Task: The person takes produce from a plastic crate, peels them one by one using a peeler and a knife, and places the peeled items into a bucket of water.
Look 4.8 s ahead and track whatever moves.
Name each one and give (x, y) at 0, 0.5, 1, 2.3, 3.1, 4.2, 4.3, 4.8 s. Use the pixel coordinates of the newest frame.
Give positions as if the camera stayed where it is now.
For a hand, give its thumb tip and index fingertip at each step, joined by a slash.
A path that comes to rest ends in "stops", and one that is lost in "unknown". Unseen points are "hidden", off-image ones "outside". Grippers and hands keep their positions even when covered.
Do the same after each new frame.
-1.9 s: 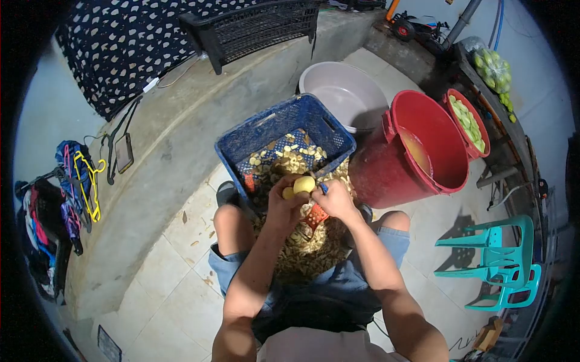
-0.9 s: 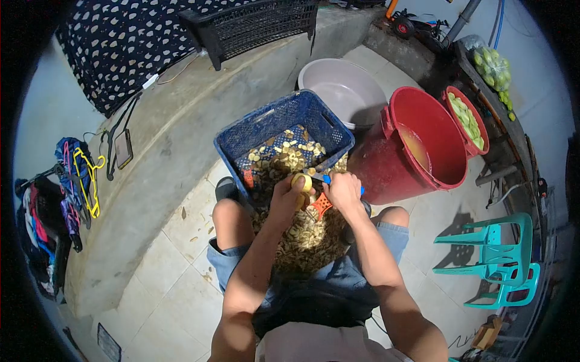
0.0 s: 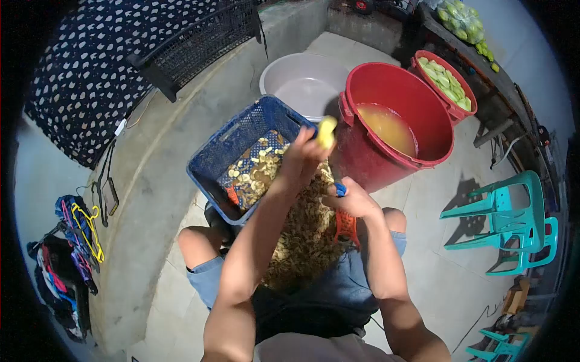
blue-handled knife: (338, 189) (329, 189) (304, 179) (306, 168) (309, 167) (315, 165) (310, 168) (319, 164)
orange peeler: (345, 226) (331, 220) (304, 196) (294, 198) (297, 196) (299, 195) (297, 201) (302, 196)
left hand: (304, 133)/(321, 135) (255, 189)/(251, 182) (266, 183)/(270, 175) (274, 233)/(273, 213) (273, 228)/(273, 208) (263, 222)/(269, 205) (265, 221)/(271, 206) (269, 227)/(274, 208)
right hand: (326, 201)/(340, 203) (323, 194)/(330, 191) (303, 182)/(305, 179) (295, 168)/(305, 175) (295, 166)/(303, 173) (297, 161)/(307, 176) (295, 162)/(306, 176) (300, 163)/(309, 174)

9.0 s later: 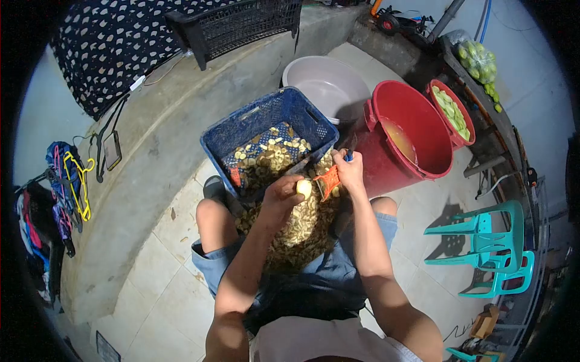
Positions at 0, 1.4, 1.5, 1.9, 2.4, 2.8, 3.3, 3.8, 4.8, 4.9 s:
blue-handled knife: (349, 156) (351, 154) (347, 152) (365, 150) (353, 141) (355, 138) (353, 142) (342, 148) (348, 151) (338, 155)
orange peeler: (328, 181) (329, 180) (328, 178) (345, 175) (339, 161) (343, 152) (342, 155) (331, 161) (328, 174) (319, 179)
small potato: (304, 188) (308, 191) (309, 189) (257, 168) hidden hidden hidden hidden (289, 170) (288, 174)
large round potato: hidden hidden hidden hidden hidden hidden hidden hidden (305, 163) (303, 183)
left hand: (304, 197)/(302, 179) (306, 195)/(304, 182) (309, 195)/(306, 182) (256, 158)/(256, 152) (285, 159)/(283, 155) (309, 154)/(311, 152) (304, 156)/(306, 154) (302, 159)/(302, 159) (306, 172)/(306, 154) (302, 188)/(303, 170)
right hand: (334, 150)/(340, 165) (338, 147)/(342, 158) (336, 150)/(342, 160) (353, 146)/(358, 157) (342, 141)/(350, 145) (344, 139)/(350, 142) (343, 143)/(348, 144) (332, 149)/(337, 150) (335, 144)/(339, 160) (326, 150)/(332, 164)

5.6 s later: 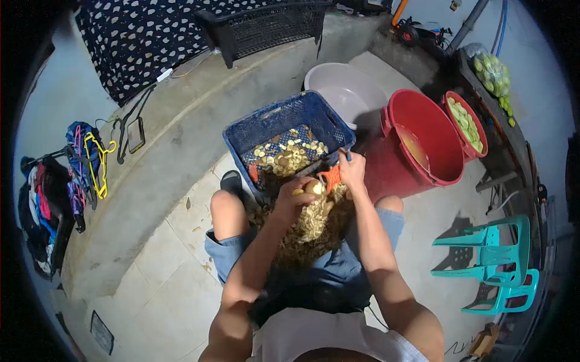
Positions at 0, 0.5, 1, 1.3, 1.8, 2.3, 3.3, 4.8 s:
left hand: (312, 197)/(315, 182) (310, 193)/(311, 176) (312, 192)/(310, 177) (314, 193)/(313, 177) (315, 196)/(314, 180) (312, 193)/(314, 177) (313, 199)/(313, 179) (305, 187)/(305, 175)
right hand: (339, 152)/(344, 162) (336, 149)/(342, 161) (336, 148)/(342, 160) (337, 149)/(343, 162) (339, 148)/(345, 160) (339, 148)/(343, 157) (340, 150)/(344, 158) (347, 144)/(348, 155)

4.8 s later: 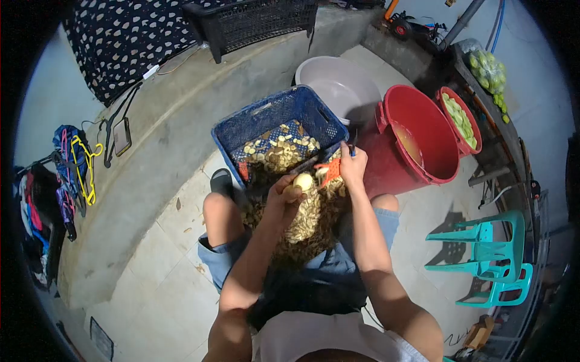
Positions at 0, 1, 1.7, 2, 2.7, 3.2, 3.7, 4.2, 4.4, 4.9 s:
orange peeler: (331, 169) (331, 172) (335, 173) (327, 180) (333, 179) (332, 170) (329, 169) (332, 180) (331, 178) (324, 179)
large round potato: (304, 182) (310, 185) (301, 178) (304, 186) (311, 191) (307, 188) (308, 186) (315, 195) (305, 185) (302, 184)
left hand: (300, 190)/(299, 177) (305, 194)/(308, 177) (301, 188)/(300, 171) (307, 196)/(303, 180) (312, 204)/(306, 188) (306, 197)/(299, 185) (306, 196)/(300, 186) (316, 205)/(309, 191) (303, 193)/(298, 184) (306, 192)/(301, 176)

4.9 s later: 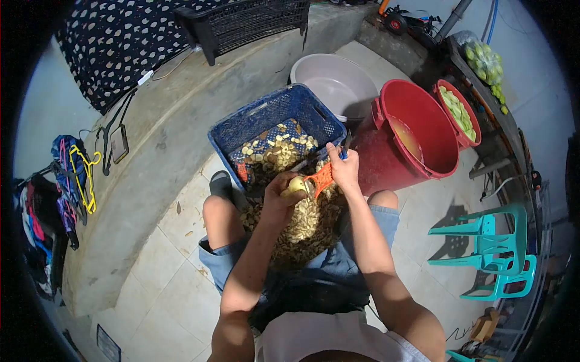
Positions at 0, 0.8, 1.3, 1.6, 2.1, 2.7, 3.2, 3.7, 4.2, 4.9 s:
blue-handled knife: (343, 153) (348, 153) (399, 157) (418, 174) (444, 194) (451, 211) (443, 215) (415, 155) (360, 177) (376, 170)
orange peeler: (322, 178) (323, 175) (372, 180) (394, 197) (424, 221) (455, 226) (450, 225) (402, 177) (357, 219) (360, 211)
small potato: (286, 193) (321, 231) hidden hidden hidden hidden hidden hidden hidden hidden
large round potato: (298, 185) (336, 244) (337, 256) (338, 260) (339, 266) hidden hidden hidden (348, 250) (344, 259)
left hand: (303, 192)/(297, 176) (329, 218)/(332, 222) (307, 204)/(307, 202) (304, 223)/(306, 217) (313, 252)/(315, 248) (339, 274)/(340, 273) (333, 273)/(333, 272) (355, 195)/(359, 189) (336, 270)/(353, 267) (344, 277)/(345, 275)
right hand: (330, 144)/(336, 163) (337, 143)/(339, 156) (385, 146)/(388, 165) (404, 161)/(408, 175) (434, 186)/(435, 198) (462, 202)/(454, 209) (452, 203)/(447, 207) (404, 148)/(404, 156) (339, 183)/(360, 193) (351, 173)/(366, 187)

